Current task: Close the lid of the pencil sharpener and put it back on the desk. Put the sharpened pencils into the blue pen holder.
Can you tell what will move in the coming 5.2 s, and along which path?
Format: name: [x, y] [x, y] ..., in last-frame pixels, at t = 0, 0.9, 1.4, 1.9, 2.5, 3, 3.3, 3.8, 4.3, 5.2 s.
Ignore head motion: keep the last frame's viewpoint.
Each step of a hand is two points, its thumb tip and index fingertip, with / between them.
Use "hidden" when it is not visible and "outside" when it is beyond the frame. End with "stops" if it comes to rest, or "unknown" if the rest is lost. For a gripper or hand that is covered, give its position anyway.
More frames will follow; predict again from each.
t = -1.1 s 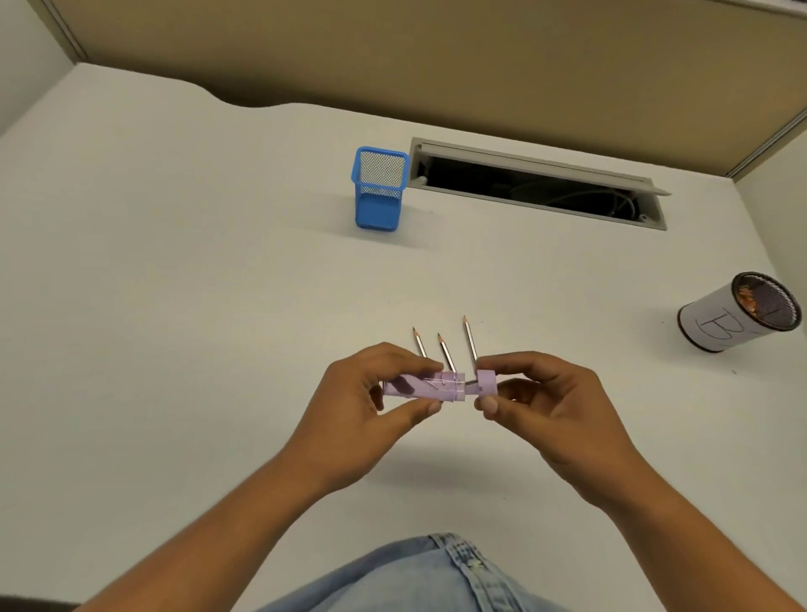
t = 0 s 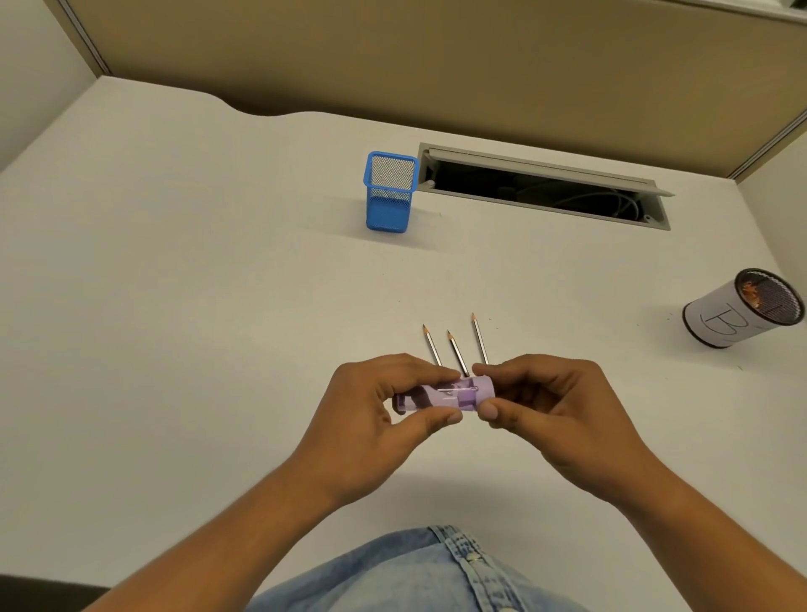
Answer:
translucent purple pencil sharpener: [435, 397] [415, 411] [394, 375] stops
lilac sharpener lid: [483, 391] [447, 411] [419, 375] stops
long striped pencil: [436, 356] [436, 356] [436, 356] [436, 356] [436, 356] [436, 356] [436, 356] [449, 341] [451, 287] [376, 100]
long striped pencil: [482, 344] [482, 344] [482, 344] [482, 344] [482, 344] [482, 344] [482, 344] [491, 351] [509, 300] [404, 154]
left hand: [456, 409]/[459, 378] [425, 421]/[425, 396] [400, 380]/[400, 360] [399, 381]/[400, 360] [401, 386]/[398, 355] [420, 339]/[415, 326] [424, 325]/[439, 314] [429, 336]/[432, 331] [420, 299]/[427, 299] [385, 159]/[384, 148]
right hand: [485, 412]/[472, 380] [439, 426]/[439, 400] [414, 379]/[412, 361] [414, 375]/[412, 362] [417, 381]/[417, 351] [446, 346]/[451, 327] [480, 328]/[481, 322] [485, 335]/[481, 323] [497, 286]/[495, 281] [423, 163]/[422, 161]

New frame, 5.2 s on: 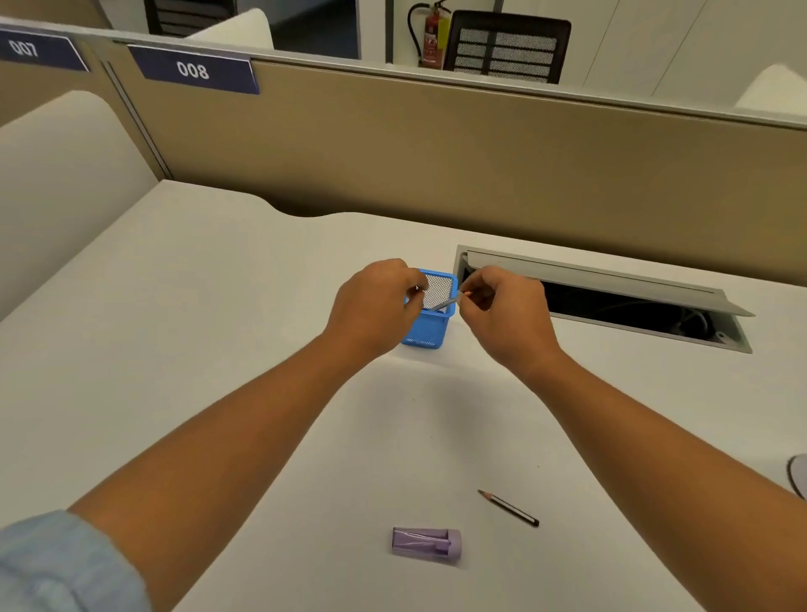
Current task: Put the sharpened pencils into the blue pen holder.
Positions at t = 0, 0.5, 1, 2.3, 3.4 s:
short striped pencil: [509, 509] [509, 509] [509, 509] [472, 318] hidden
left hand: [422, 289]/[422, 275] [422, 313]/[421, 289] [403, 389]/[404, 373] [377, 439]/[383, 408] [381, 444]/[384, 413]
right hand: [464, 293]/[462, 289] [445, 306]/[445, 297] [496, 383]/[490, 374] [479, 323]/[483, 313] [435, 299]/[428, 293]

